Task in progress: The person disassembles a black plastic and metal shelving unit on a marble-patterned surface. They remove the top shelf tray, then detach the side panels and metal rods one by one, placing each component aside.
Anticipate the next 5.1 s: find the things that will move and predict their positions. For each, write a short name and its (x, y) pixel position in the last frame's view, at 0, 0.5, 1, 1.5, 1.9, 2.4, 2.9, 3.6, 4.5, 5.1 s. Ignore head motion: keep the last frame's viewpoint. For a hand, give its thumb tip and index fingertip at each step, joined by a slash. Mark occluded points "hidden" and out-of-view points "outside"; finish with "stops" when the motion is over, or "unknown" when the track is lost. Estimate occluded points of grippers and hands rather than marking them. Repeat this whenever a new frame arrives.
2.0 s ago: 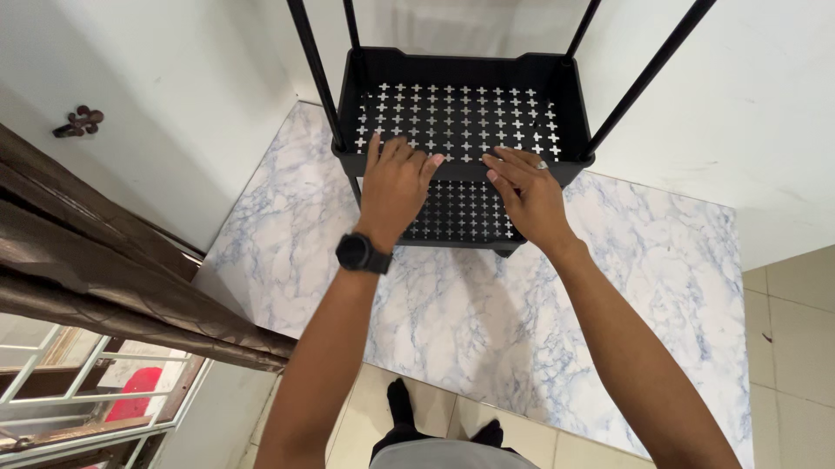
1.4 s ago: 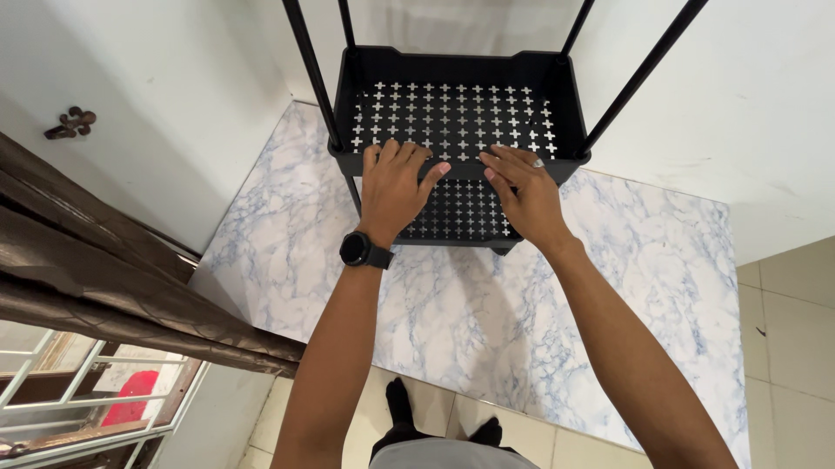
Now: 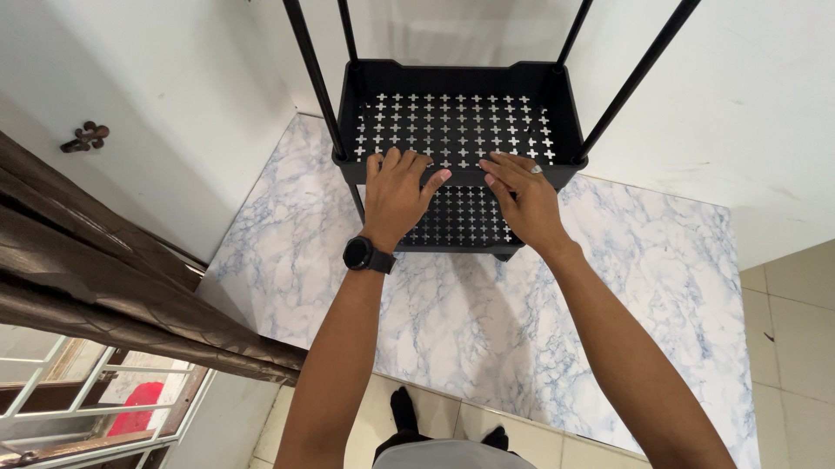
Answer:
black four-tier shelving cart: (458, 133) (458, 133) (458, 133) (458, 133) (466, 133) (480, 141) (546, 155) (579, 200) (518, 241) (492, 234)
left hand: (451, 174)/(429, 164) (416, 184)/(406, 179) (430, 187)/(404, 187) (405, 200)/(411, 196) (399, 197)/(392, 177) (413, 172)/(391, 157) (463, 135)/(441, 115) (505, 152)/(475, 133) (463, 181)/(438, 167) (448, 171)/(429, 164)
right hand: (487, 178)/(481, 163) (570, 157)/(572, 144) (606, 129)/(643, 109) (604, 131)/(602, 126) (608, 132)/(600, 139) (610, 172)/(607, 191) (635, 242)/(628, 275) (548, 299)/(537, 320) (474, 305)/(453, 328) (464, 277)/(438, 299)

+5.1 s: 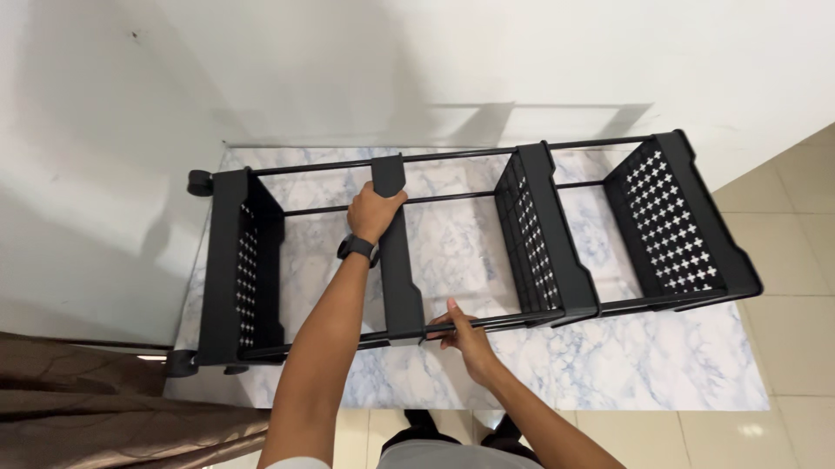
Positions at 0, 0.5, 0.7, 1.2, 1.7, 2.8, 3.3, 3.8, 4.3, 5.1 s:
black four-tier shelving cart: (467, 245) (442, 245) (428, 246) (417, 240) (411, 247) (417, 247) (412, 245) stops
left hand: (405, 195)/(384, 191) (375, 195)/(348, 184) (363, 197)/(340, 191) (350, 192)/(318, 181) (393, 232)/(375, 214) (496, 261)/(468, 240) (489, 257)/(465, 237) (626, 294)/(619, 284) (634, 293)/(617, 287) (638, 290)/(617, 285)
right hand: (452, 300)/(432, 327) (405, 307)/(393, 334) (390, 308)/(378, 339) (388, 319)/(379, 337) (487, 333)/(478, 347) (530, 300)/(517, 314) (616, 250)/(595, 251) (643, 230)/(649, 212) stops

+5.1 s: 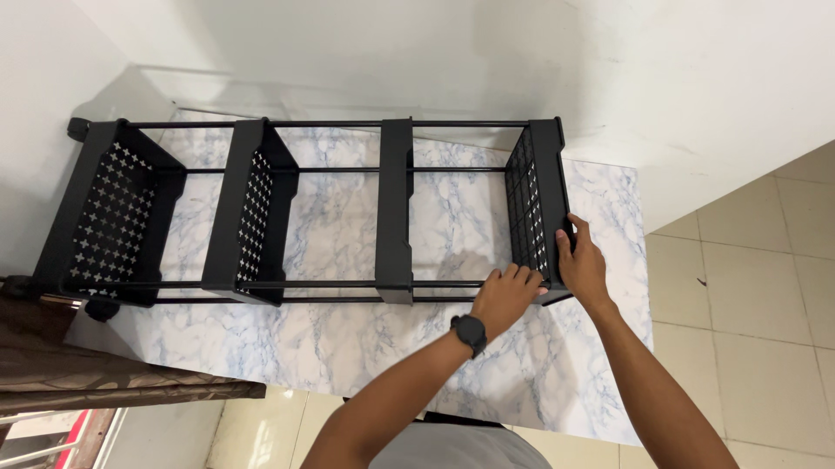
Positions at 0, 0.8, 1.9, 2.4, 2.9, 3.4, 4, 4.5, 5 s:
right hand: (561, 232)/(571, 216) (564, 232)/(574, 215) (563, 233)/(572, 216) (564, 233)/(573, 216) (563, 232)/(575, 221) (568, 233)/(574, 232) stops

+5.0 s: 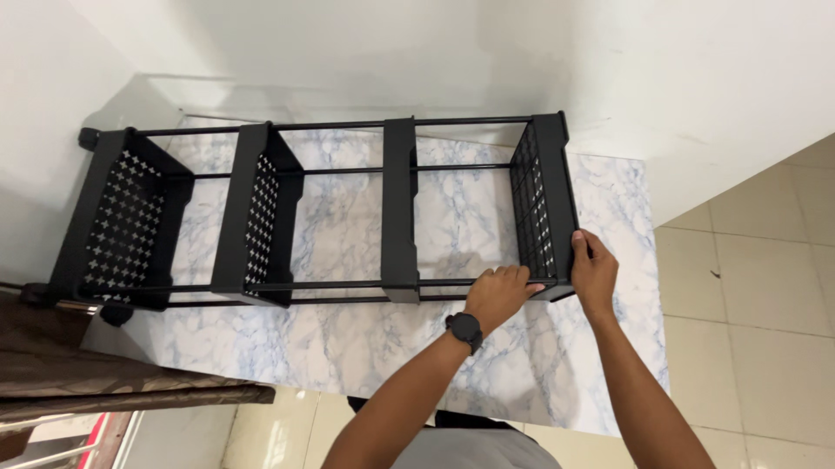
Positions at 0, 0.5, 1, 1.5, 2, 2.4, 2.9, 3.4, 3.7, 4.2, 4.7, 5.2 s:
right hand: (579, 232)/(577, 231) (577, 231)/(575, 231) (577, 231)/(574, 231) (576, 235)/(574, 232) (575, 235)/(571, 233) (575, 236)/(573, 234) (575, 237)/(571, 234) (577, 239)/(573, 236) (579, 239)/(572, 237) (573, 248)/(565, 251) (576, 250)/(566, 269) (576, 252)/(576, 276)

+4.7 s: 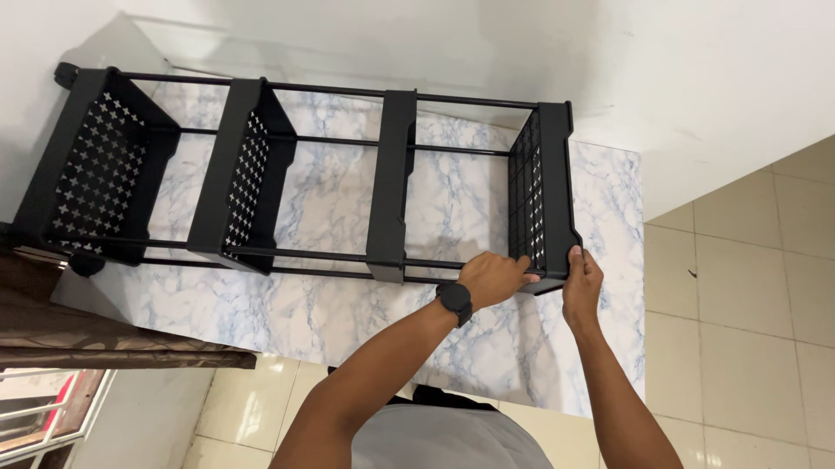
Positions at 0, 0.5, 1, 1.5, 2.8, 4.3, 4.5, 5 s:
black four-tier shelving cart: (313, 182) (319, 182) (316, 183) (314, 187) (318, 187) (346, 196) (347, 194) (329, 196)
left hand: (535, 280)/(514, 274) (537, 282)/(522, 270) (536, 282)/(522, 275) (535, 284)/(516, 278) (531, 283)/(506, 277) (286, 277)/(235, 264) (282, 267)/(236, 259) (252, 250)/(200, 237)
right hand: (577, 248)/(565, 266) (577, 249)/(574, 273) (576, 251)/(573, 275) (577, 251)/(574, 276) (579, 251)/(574, 275) (430, 303)/(437, 287) (424, 287)/(427, 289) (434, 271)/(442, 287)

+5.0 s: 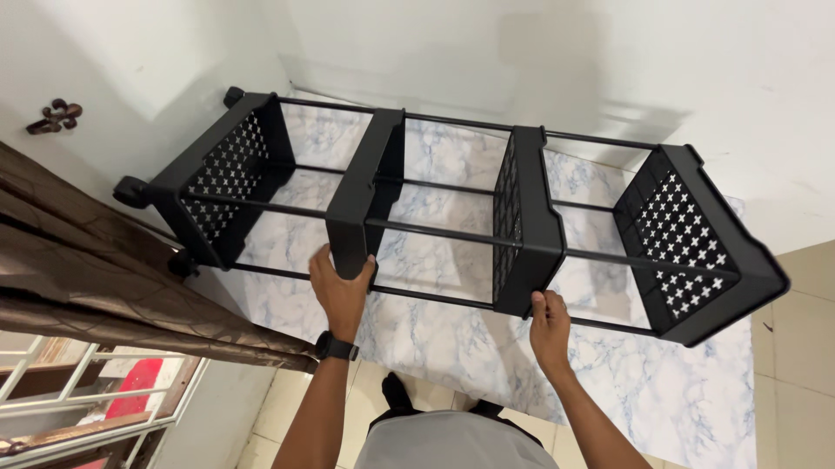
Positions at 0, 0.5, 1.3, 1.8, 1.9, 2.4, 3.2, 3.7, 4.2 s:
black four-tier shelving cart: (444, 212) (452, 225) (434, 177) (437, 182) (424, 183) (429, 182) (435, 191) stops
left hand: (371, 258)/(329, 242) (368, 216)/(321, 192) (368, 129)/(329, 106) (350, 160)/(329, 124) (342, 167)/(322, 132) (348, 147)/(334, 121) (663, 275)/(670, 249) (691, 277)/(677, 253) (677, 275)/(647, 259)
right hand: (536, 293)/(540, 310) (575, 257)/(588, 241) (567, 215)/(573, 194) (586, 231)/(588, 217) (580, 231)/(584, 217) (600, 231)/(602, 219) (751, 233)/(773, 219) (768, 241)/(773, 222) (760, 246)/(760, 225)

